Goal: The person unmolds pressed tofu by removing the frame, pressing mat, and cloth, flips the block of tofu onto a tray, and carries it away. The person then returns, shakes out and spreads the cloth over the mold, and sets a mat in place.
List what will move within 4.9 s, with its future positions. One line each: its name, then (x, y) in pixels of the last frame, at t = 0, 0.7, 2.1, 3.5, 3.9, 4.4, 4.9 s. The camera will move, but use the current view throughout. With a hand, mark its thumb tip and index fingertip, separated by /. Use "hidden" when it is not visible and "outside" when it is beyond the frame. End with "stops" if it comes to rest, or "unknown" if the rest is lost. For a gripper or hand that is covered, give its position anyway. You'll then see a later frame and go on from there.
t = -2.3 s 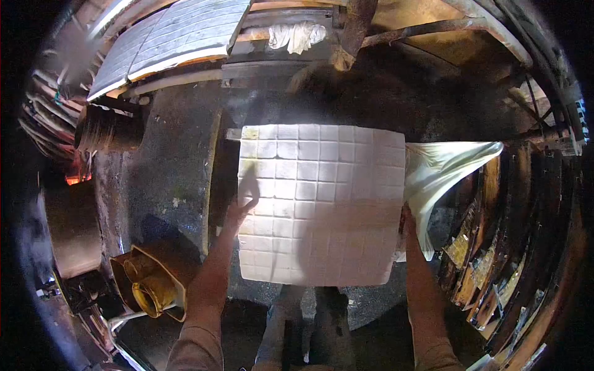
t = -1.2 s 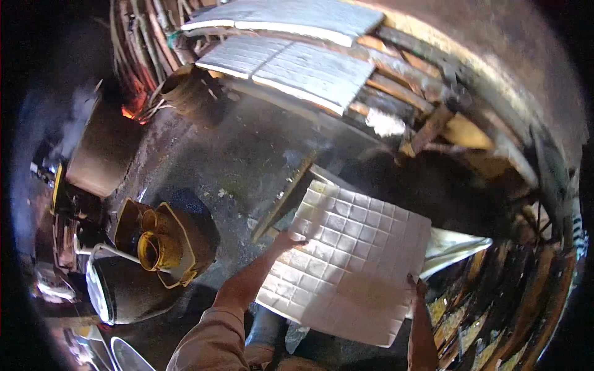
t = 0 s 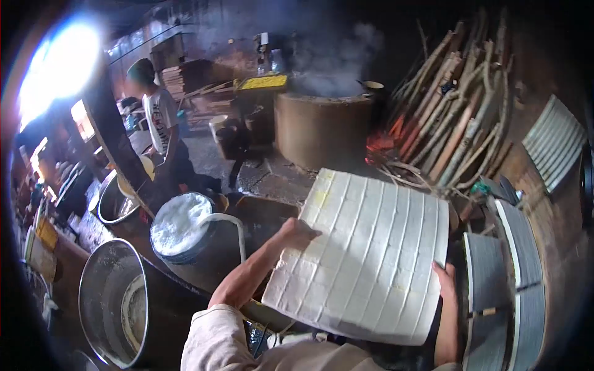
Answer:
white grid-patterned tofu slab on tray: (364, 255) (311, 163) (300, 149) (309, 151) (311, 152) (312, 157) (312, 160)
left hand: (313, 243)/(311, 236) (265, 178)/(258, 188) (266, 184)/(259, 195) (265, 183)/(260, 189) (265, 183)/(259, 190) (265, 182)/(262, 188) (261, 188)/(256, 195)
right hand: (435, 266)/(435, 262) (357, 150)/(360, 153) (349, 140)/(351, 145) stops

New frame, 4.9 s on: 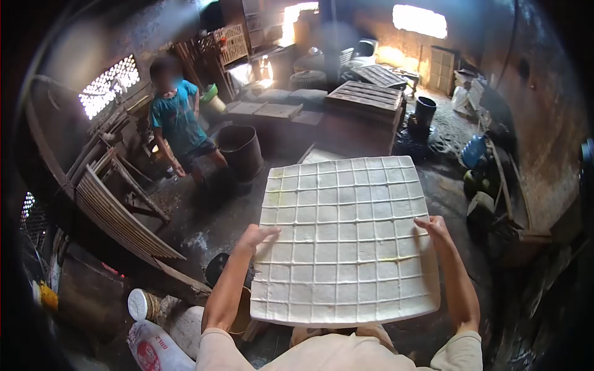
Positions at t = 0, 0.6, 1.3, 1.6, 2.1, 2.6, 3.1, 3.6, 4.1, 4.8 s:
white grid-patterned tofu slab on tray: (344, 239) (326, 220) (325, 213) (323, 217) (316, 222) (312, 248) (274, 360) hidden hidden hidden
left hand: (278, 230)/(273, 231) (278, 237)/(275, 240) (279, 249)/(276, 251) (277, 249)/(275, 252) (275, 251)/(269, 256) (269, 356)/(260, 354) unknown
right hand: (416, 220)/(415, 223) (394, 212)/(396, 219) (379, 214)/(380, 219) (379, 216)/(379, 220) (380, 215)/(378, 218) (363, 264)/(369, 248) outside unknown

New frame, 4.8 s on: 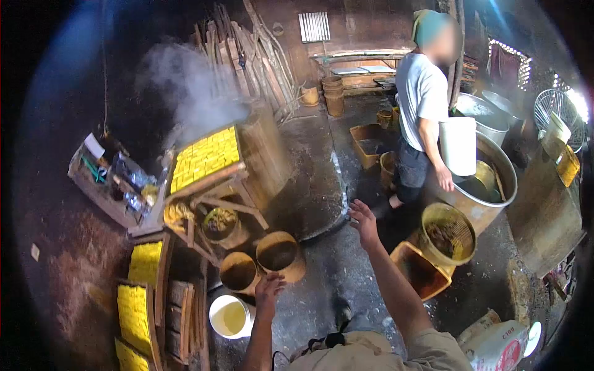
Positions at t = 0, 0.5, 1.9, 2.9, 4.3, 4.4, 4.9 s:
large white cloth: hidden (430, 85) (430, 85) (430, 85) (432, 82) (433, 74) (437, 48)
left hand: (277, 281)/(279, 276) (280, 163)/(280, 164) (341, 62)/(342, 64) (411, 62)/(412, 63) (436, 72)/(435, 73) (437, 72)/(435, 73) (438, 45)/(437, 42)
right hand: (354, 213)/(356, 202) (330, 121)/(330, 120) (364, 56)/(366, 58) (421, 62)/(423, 64) (439, 84)/(438, 85) (438, 75)/(438, 76) (440, 57)/(442, 54)

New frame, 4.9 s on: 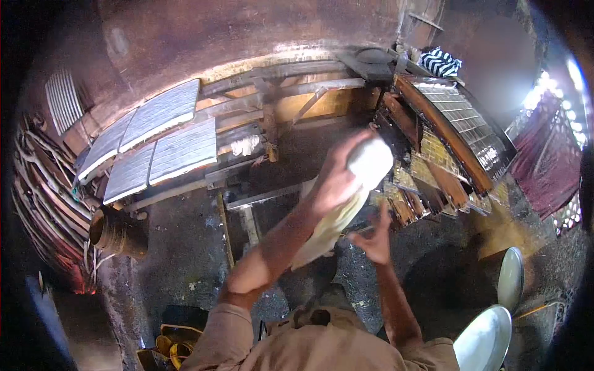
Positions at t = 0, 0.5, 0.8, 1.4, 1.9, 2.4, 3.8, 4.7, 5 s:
large white cloth: (342, 199) (266, 215) (355, 277) (545, 84) (500, 141) (490, 146) (292, 233) stops
square wooden mold with grid bottom: (457, 128) (457, 128) (457, 128) (457, 128) (466, 127) (458, 139) (294, 231) (289, 220) (292, 223)
left hand: (370, 165)/(370, 134) (201, 176)/(204, 130) (418, 222)/(454, 202) (498, 162)/(499, 145) (498, 175)/(484, 169) (449, 171)/(448, 167) (239, 249)/(239, 252) (247, 237)/(240, 234) (285, 239)/(274, 227)
right hand: (349, 234)/(380, 201) (342, 215)/(344, 188) (367, 245)/(368, 174) unknown

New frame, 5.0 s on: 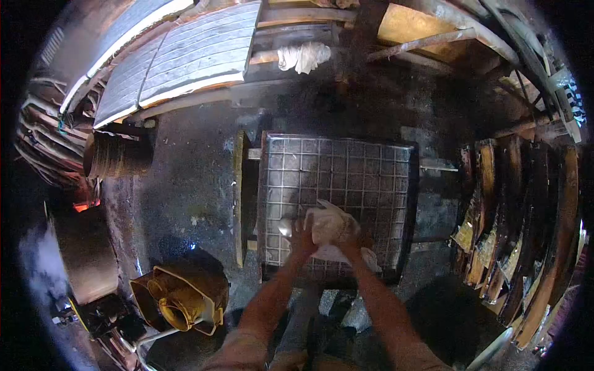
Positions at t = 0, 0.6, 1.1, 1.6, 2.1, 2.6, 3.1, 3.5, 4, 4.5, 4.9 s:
large white cloth: (329, 232) (387, 321) outside hidden outside hidden hidden hidden hidden outside outside
left hand: (321, 241)/(310, 216) (357, 338)/(362, 319) outside unknown
right hand: (329, 242)/(343, 221) (400, 318)/(401, 299) outside unknown

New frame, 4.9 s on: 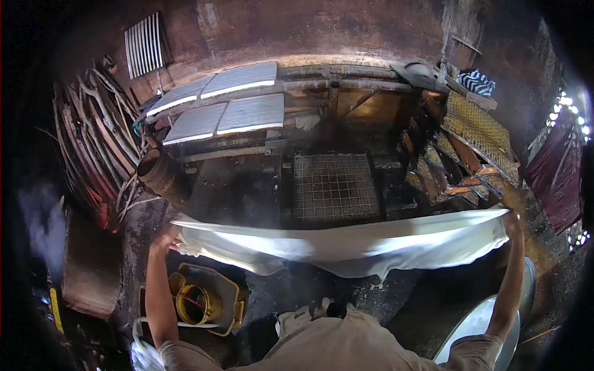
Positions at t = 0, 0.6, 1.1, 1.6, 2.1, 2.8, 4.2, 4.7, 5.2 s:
large white cloth: (339, 245) (318, 136) (323, 82) (325, 60) (329, 111) (336, 185) (334, 204) (334, 188) (334, 188)
yellow woven bamboo mat: (481, 132) (481, 132) (481, 132) (481, 132) (481, 132) (481, 132) (481, 132) (481, 132) (493, 131)
left hand: (179, 220)/(182, 227) (159, 65)/(176, 61) outside outside (248, 70)/(254, 72) (239, 193)/(243, 187) (279, 248)/(275, 248) (332, 186)/(327, 178) (473, 201)/(472, 200)
right hand: (506, 212)/(504, 209) (500, 44)/(488, 41) outside (438, 3)/(434, 2) (427, 66)/(421, 69) (446, 177)/(445, 173) (404, 248)/(403, 245) (416, 195)/(419, 189) (514, 171)/(518, 167)

